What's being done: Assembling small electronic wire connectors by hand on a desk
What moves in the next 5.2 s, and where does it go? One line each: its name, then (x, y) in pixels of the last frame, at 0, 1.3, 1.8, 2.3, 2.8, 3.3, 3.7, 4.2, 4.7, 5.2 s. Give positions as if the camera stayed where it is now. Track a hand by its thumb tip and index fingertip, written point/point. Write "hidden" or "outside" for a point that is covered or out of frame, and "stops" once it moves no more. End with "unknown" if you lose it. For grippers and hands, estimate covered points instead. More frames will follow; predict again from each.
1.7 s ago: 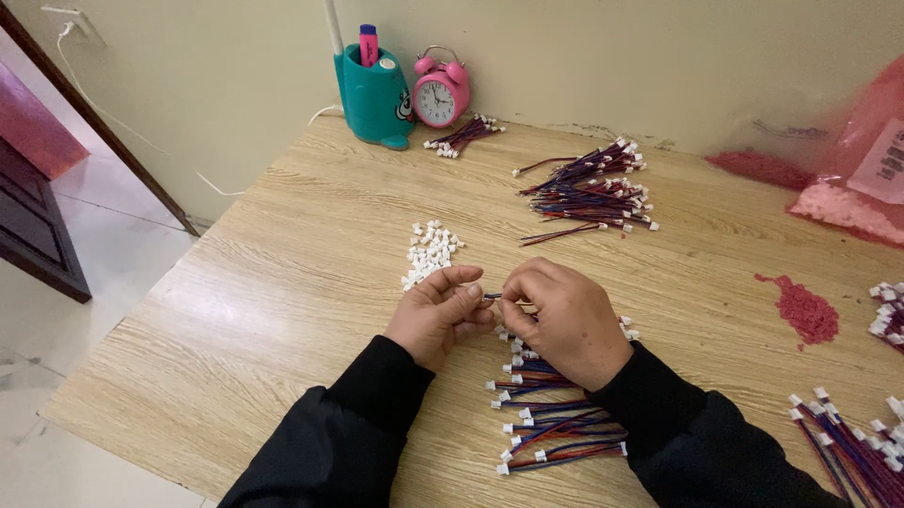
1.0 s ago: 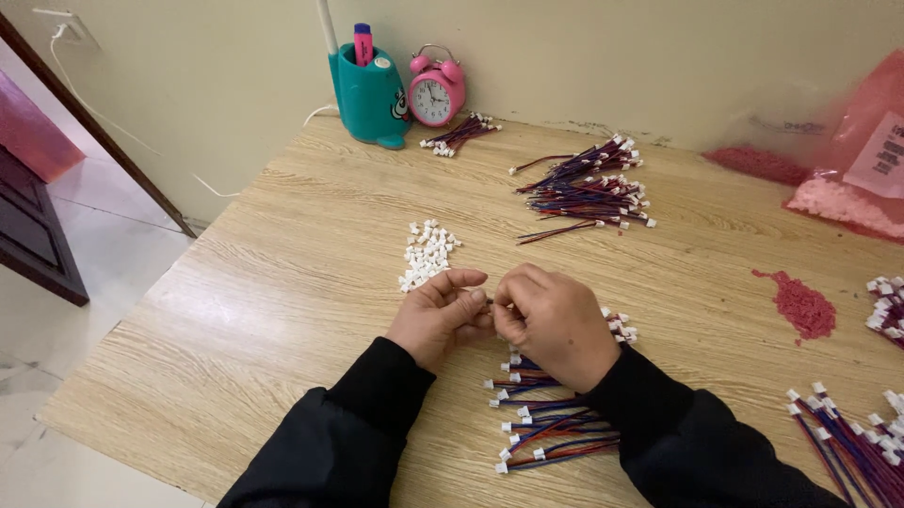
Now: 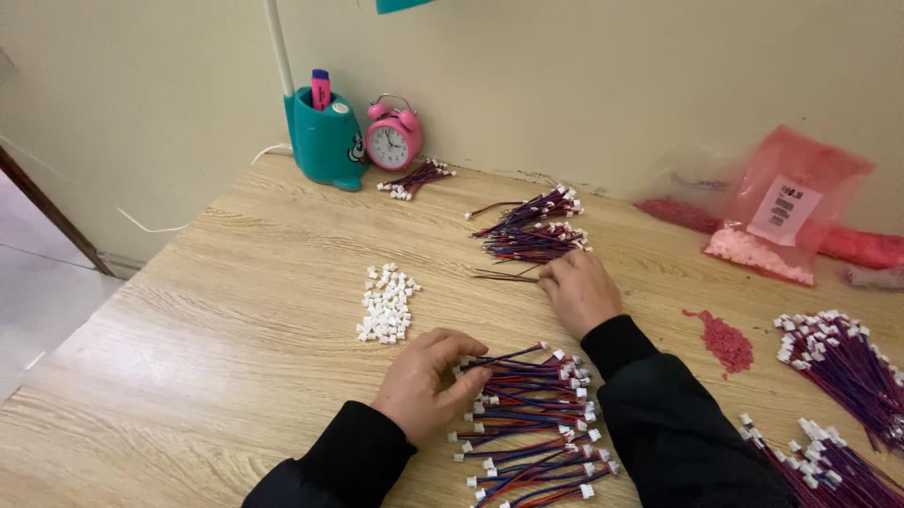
bunch of finished connector wires: (531, 423) (531, 423) (503, 448) (334, 400) (335, 387) (616, 329) (743, 446) stops
red and blue wire with white connectors: (517, 278) (456, 284) (478, 295) (270, 278) (251, 306) (380, 307) (490, 346) (534, 345) (500, 327) (497, 327)
left hand: (486, 370)/(483, 353) (466, 292)/(467, 289) (475, 303)/(484, 299) (264, 289)/(274, 281) (245, 317)/(251, 310) (379, 321)/(386, 309) (487, 353)/(498, 351) (485, 349)/(489, 355) (488, 332)/(489, 335) (483, 325)/(488, 328)
right hand: (539, 279)/(546, 278) (505, 356)/(508, 328) (501, 440)/(504, 380) outside/(296, 379) (311, 452)/(300, 372) (583, 365)/(601, 315) (498, 342)/(494, 344) (570, 327)/(585, 297) (510, 333)/(506, 339) (509, 331)/(507, 341)

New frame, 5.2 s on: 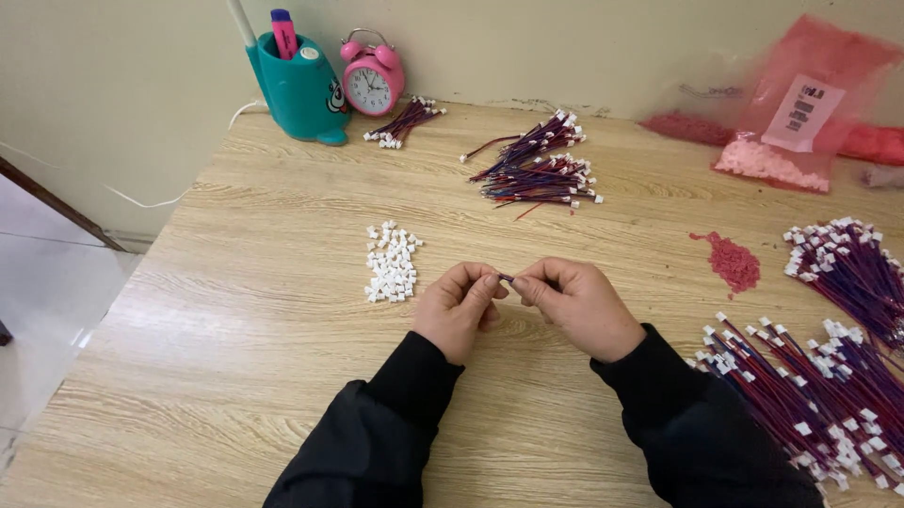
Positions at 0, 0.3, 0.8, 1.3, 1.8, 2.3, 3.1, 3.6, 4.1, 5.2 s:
left hand: (494, 275)/(499, 277) (496, 276)/(499, 277) (495, 273)/(498, 275) (495, 273)/(498, 275) (493, 274)/(497, 279) (492, 275)/(496, 278) (491, 276)/(496, 278) (490, 280)/(495, 281) (498, 284)/(496, 278) (444, 273)/(454, 258)
right hand: (520, 280)/(519, 289) (519, 277)/(518, 288) (521, 277)/(518, 289) (518, 279)/(516, 286) (514, 278)/(512, 281) (521, 277)/(520, 287) (519, 272)/(519, 284) (515, 277)/(508, 270) (522, 292)/(519, 291) (525, 300)/(522, 300)

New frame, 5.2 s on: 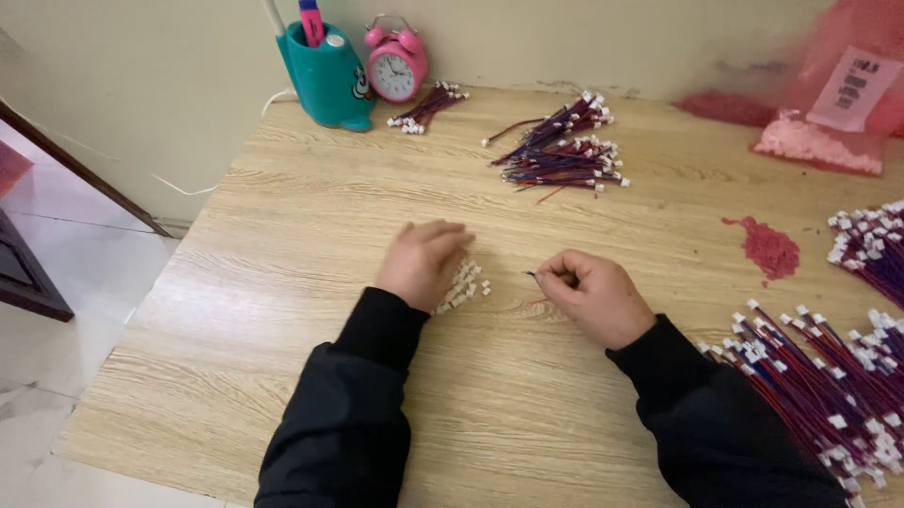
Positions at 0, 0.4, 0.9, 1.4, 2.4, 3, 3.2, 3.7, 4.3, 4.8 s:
small white connector housing: hidden hidden hidden (508, 263) (518, 271) (522, 273) (523, 276) (526, 276) stops
left hand: (463, 254)/(473, 239) (493, 300)/(492, 282) (490, 300)/(482, 290) (506, 271)/(504, 257) (512, 272)/(511, 260) (517, 276)/(511, 262) (518, 274)/(512, 262) (518, 278)/(512, 262) (518, 279)/(518, 266) (524, 282)/(526, 270)

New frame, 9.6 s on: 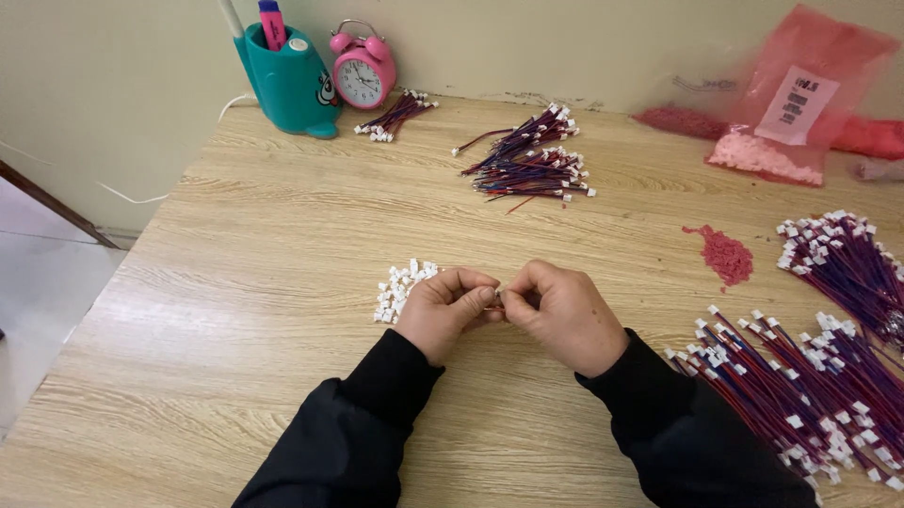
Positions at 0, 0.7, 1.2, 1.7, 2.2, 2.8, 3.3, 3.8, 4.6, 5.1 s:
red and blue wire with white connectors: (501, 295) (499, 286) (498, 286) (489, 286) (494, 282) (497, 285) (498, 288) (538, 295) (548, 340) (548, 340)
small white connector housing: (497, 291) (489, 283) (489, 283) (484, 281) (483, 282) (486, 283) (489, 286) (492, 308) (496, 346) (496, 346)
left hand: (492, 289)/(494, 283) (484, 283)/(486, 276) (483, 281)/(486, 275) (477, 277)/(481, 276) (477, 276)/(481, 274) (478, 278)/(484, 275) (482, 281)/(486, 278) (495, 289)/(493, 284) (507, 300)/(512, 297) (506, 304)/(513, 297)
right hand: (507, 299)/(512, 298) (509, 296)/(509, 295) (505, 292)/(504, 295) (494, 291)/(495, 292) (499, 292)/(507, 292) (511, 281)/(515, 293) (506, 286)/(514, 293) (547, 250)/(542, 252) (571, 189)/(566, 187) (554, 212)/(562, 214)

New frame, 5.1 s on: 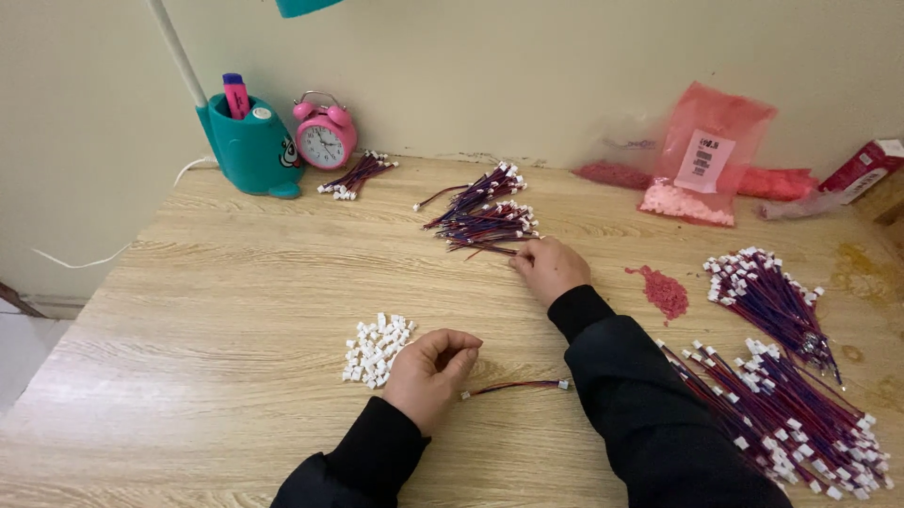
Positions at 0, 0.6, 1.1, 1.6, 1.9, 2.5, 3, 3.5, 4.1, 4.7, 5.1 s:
red and blue wire with one connector: (494, 250) (494, 247) (494, 247) (490, 252) (503, 257) (484, 305) (483, 337) (490, 313) (472, 326) stops
left hand: (474, 352)/(480, 345) (478, 357)/(485, 353) (480, 359)/(487, 354) (479, 356)/(486, 352) (478, 353)/(483, 348) (459, 333)/(455, 307) (477, 344)/(486, 334) (448, 325)/(452, 330) (443, 317)/(455, 317) (456, 327)/(458, 328) (451, 325)/(451, 324)
right hand: (511, 261)/(519, 262) (512, 257)/(535, 260) (612, 267)/(608, 270) (513, 262)/(519, 258) (541, 258)/(540, 258) (505, 282)/(504, 282) (477, 324)/(462, 311) (541, 287)/(527, 259) (483, 322)/(482, 325) (482, 322)/(482, 330) (473, 325)/(469, 323)

